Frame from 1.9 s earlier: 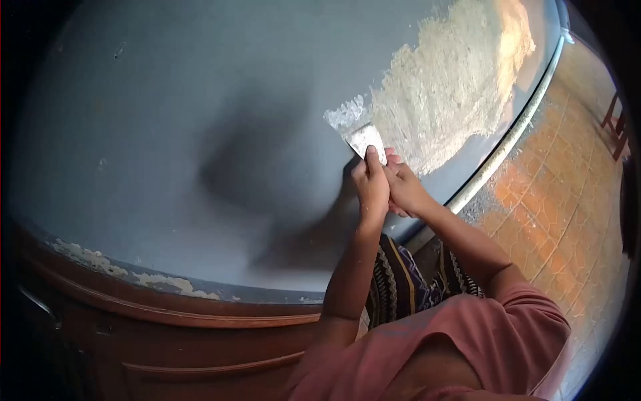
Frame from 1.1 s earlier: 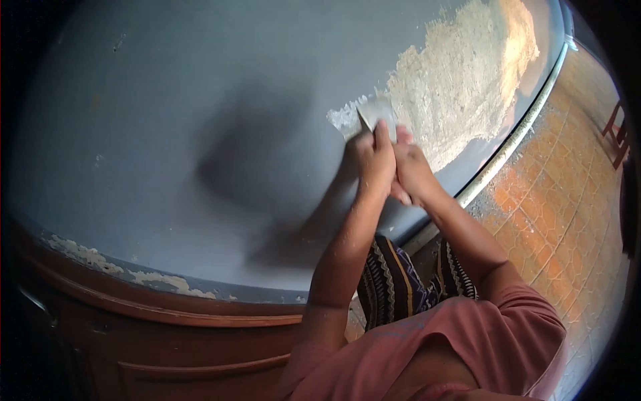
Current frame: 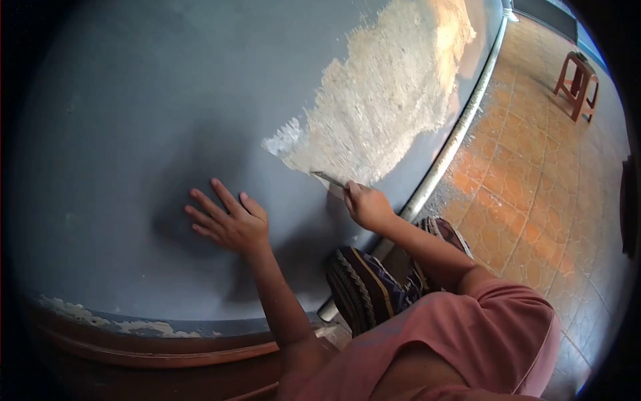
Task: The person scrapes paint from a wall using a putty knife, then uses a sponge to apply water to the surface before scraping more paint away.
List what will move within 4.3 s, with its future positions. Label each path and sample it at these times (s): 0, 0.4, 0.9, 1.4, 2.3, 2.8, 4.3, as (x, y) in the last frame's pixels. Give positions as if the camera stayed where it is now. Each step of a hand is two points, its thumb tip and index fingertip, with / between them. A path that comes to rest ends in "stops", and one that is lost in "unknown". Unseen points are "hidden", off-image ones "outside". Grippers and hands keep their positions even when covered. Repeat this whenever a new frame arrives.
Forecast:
metal putty knife: (334, 182) (337, 196) (318, 203) (327, 17) hidden outside (470, 10)
left hand: (239, 192)/(212, 178) (239, 193)/(212, 179) (247, 198)/(217, 186) (208, 145)/(211, 132) outside outside (474, 8)/(478, 12)
right hand: (348, 192)/(352, 191) (356, 214)/(360, 216) (336, 205)/(337, 205) (346, 6)/(357, 39) unknown

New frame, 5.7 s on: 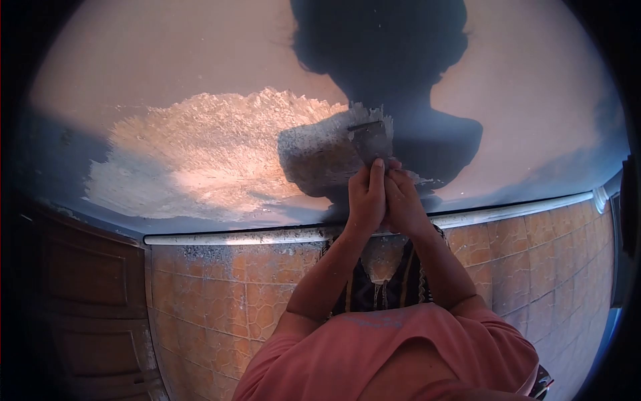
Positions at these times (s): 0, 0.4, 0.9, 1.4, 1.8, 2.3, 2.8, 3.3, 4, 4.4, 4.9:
metal putty knife: (373, 146) (377, 142) (375, 142) (377, 127) (377, 115) (381, 146) (381, 123) (381, 138) (383, 140) (383, 149) (379, 148)
left hand: (377, 161)/(396, 166) (379, 153)/(398, 160) (381, 155)/(396, 161) (382, 140)/(400, 145) (384, 132)/(399, 136) (383, 158)/(400, 163) (389, 136)/(405, 142) (384, 148)/(401, 151) (390, 152)/(404, 157) (389, 162)/(407, 167) (386, 160)/(400, 164)
right hand: (383, 174)/(373, 184) (384, 175)/(376, 178) (383, 173)/(377, 175) (387, 157)/(377, 168) (389, 151)/(379, 165) (392, 173)/(383, 173) (392, 154)/(385, 172) (393, 159)/(381, 172) (393, 165)/(382, 175) (394, 175)/(387, 187) (392, 172)/(384, 177)

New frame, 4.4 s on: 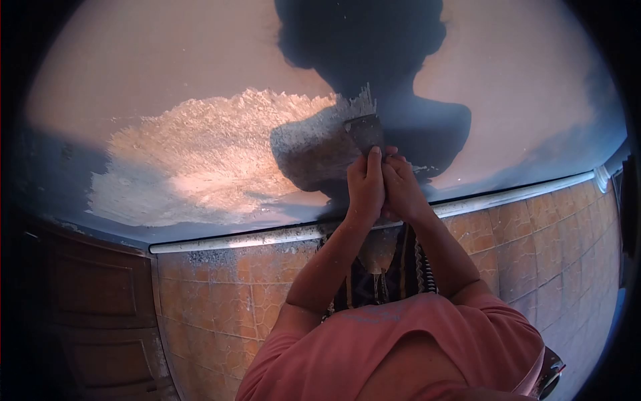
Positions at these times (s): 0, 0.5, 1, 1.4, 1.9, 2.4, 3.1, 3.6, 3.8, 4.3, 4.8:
metal putty knife: (368, 137) (364, 137) (365, 112) (362, 131) (364, 122) (365, 132) (363, 97) (368, 132) (370, 133) (363, 135) (363, 112)
left hand: (374, 149)/(394, 153) (372, 148)/(387, 151) (371, 125)/(389, 129) (369, 142)/(385, 146) (371, 134)/(388, 140) (372, 144)/(389, 147) (371, 110)/(392, 113) (376, 145)/(384, 142) (372, 143)/(388, 146) (366, 138)/(390, 144) (374, 120)/(391, 125)
right hand: (381, 162)/(375, 175) (378, 159)/(371, 165) (377, 142)/(367, 156) (376, 159)/(368, 165) (376, 157)/(369, 167) (378, 159)/(370, 172) (375, 130)/(367, 144) (382, 167)/(387, 162) (381, 162)/(372, 164) (375, 155)/(367, 163) (380, 143)/(371, 152)

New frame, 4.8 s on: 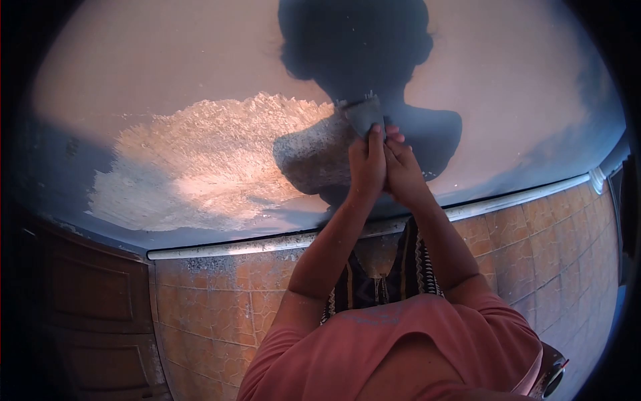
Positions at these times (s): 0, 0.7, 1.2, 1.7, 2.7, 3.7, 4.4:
metal putty knife: (367, 118) (369, 127) (370, 165) (369, 136) (371, 139) (371, 133) (370, 130)
left hand: (376, 125)/(392, 131) (379, 134)/(394, 138) (378, 169)/(391, 173) (378, 143)/(394, 147) (380, 143)/(396, 148) (381, 137)/(397, 144) (381, 134)/(398, 139)
right hand: (382, 148)/(373, 156) (384, 153)/(376, 159) (381, 183)/(375, 188) (381, 158)/(374, 167) (386, 158)/(376, 168) (384, 156)/(375, 166) (385, 153)/(375, 162)

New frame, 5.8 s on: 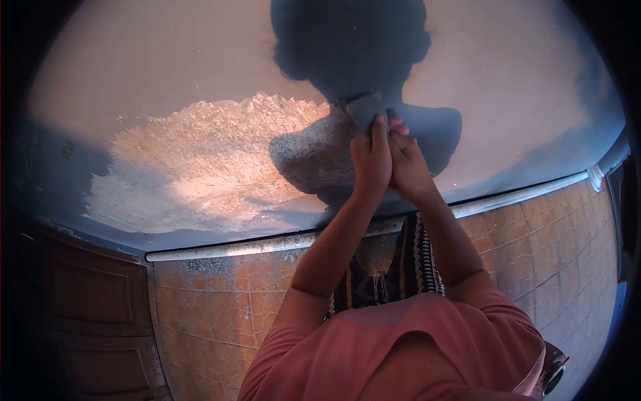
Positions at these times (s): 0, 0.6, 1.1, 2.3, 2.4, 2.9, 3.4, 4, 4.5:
metal putty knife: (369, 113) (375, 172) (374, 162) (375, 161) (374, 155) (374, 162) (373, 147) (375, 143) (372, 148)
left hand: (381, 117)/(397, 122) (382, 175)/(392, 180) (381, 167)/(392, 171) (381, 162)/(393, 168) (380, 161)/(393, 167) (381, 163)/(395, 171) (380, 153)/(393, 160) (382, 148)/(395, 155) (382, 147)/(395, 153)
right hand: (384, 138)/(374, 145) (385, 188)/(378, 190) (384, 174)/(377, 176) (384, 176)/(379, 181) (383, 176)/(377, 182) (384, 178)/(379, 182) (383, 171)/(378, 179) (385, 165)/(376, 173) (386, 162)/(380, 171)

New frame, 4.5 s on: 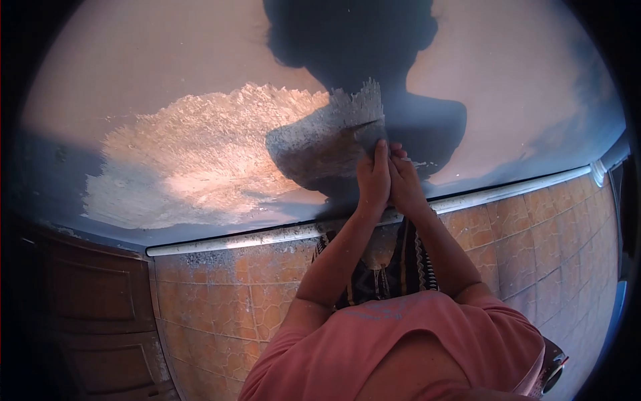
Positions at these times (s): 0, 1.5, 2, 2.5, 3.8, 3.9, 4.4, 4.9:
metal putty knife: (372, 138) (377, 156) (377, 159) (376, 155) (377, 142) (374, 117) (378, 141) (375, 142)
left hand: (381, 137)/(395, 144) (383, 159)/(392, 165) (383, 162)/(396, 167) (381, 155)/(397, 162) (386, 145)/(398, 151) (385, 122)/(401, 129) (386, 142)/(401, 148) (385, 142)/(398, 149)
right hand: (386, 153)/(380, 162) (388, 169)/(381, 169) (388, 177)/(382, 186) (388, 167)/(383, 168) (390, 161)/(382, 166) (390, 144)/(383, 150) (392, 159)/(387, 171) (391, 161)/(384, 170)

